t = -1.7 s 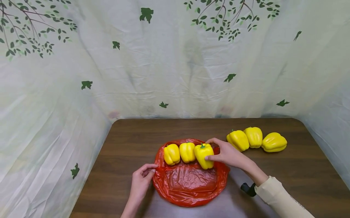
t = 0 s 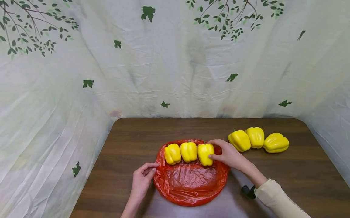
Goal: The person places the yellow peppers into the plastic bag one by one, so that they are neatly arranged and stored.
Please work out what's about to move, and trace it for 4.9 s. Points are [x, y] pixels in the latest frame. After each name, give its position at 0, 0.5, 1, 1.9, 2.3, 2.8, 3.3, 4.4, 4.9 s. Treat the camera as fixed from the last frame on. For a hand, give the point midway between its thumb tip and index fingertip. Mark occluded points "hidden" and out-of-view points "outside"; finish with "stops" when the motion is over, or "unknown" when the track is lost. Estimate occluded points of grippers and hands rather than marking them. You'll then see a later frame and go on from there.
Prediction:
right hand: [203, 150] [202, 150] [209, 149] [241, 151] [256, 150] [270, 144] [277, 138] [275, 138] [280, 143]

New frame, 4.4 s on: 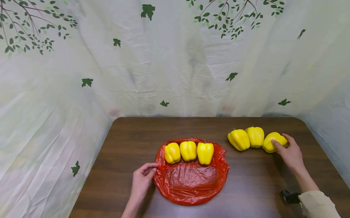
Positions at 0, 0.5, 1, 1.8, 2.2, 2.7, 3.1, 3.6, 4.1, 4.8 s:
yellow bell pepper: [275, 142] [277, 144] [277, 149] [261, 153] [251, 153] [239, 156] [229, 158] [218, 160] [210, 164] [197, 170]
right hand: [274, 138] [279, 142] [278, 147] [261, 149] [250, 148] [238, 150] [228, 152] [215, 153] [206, 157] [194, 163]

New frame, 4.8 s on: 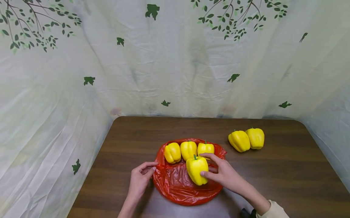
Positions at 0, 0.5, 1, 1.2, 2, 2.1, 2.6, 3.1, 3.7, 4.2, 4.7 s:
yellow bell pepper: [197, 170] [189, 173] [181, 175] [179, 176] [172, 177] stops
right hand: [195, 163] [186, 167] [178, 169] [176, 169] [170, 169] [170, 170] [179, 167] [194, 165] [211, 157] [229, 148] [244, 138]

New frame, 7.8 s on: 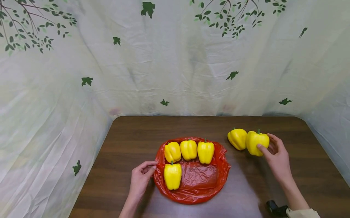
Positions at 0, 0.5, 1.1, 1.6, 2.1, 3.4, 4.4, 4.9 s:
yellow bell pepper: [258, 143] [252, 146] [241, 150] [230, 154] [221, 157] [198, 170] [191, 175] [191, 175]
right hand: [259, 138] [253, 141] [242, 145] [231, 148] [220, 151] [196, 163] [187, 169] [188, 168]

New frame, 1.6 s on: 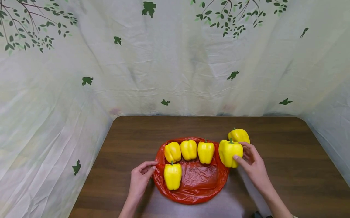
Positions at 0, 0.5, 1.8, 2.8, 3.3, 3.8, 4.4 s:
yellow bell pepper: [231, 154] [221, 157] [199, 170] [191, 175] stops
right hand: [231, 148] [221, 151] [197, 163] [188, 169] [188, 168] [192, 168] [207, 161]

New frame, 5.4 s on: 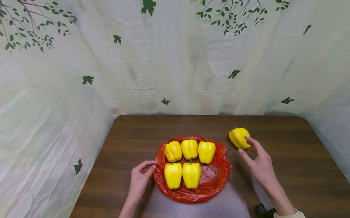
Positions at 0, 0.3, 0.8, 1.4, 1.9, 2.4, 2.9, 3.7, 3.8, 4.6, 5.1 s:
yellow bell pepper: [240, 138] [240, 138] [240, 138] [240, 139] [240, 139] [239, 141] [239, 143] [226, 157] [224, 159] [214, 174] [212, 175]
right hand: [237, 143] [238, 139] [238, 134] [237, 132] [237, 134] [238, 135] [239, 137] [226, 152] [224, 154] [210, 168] [207, 169]

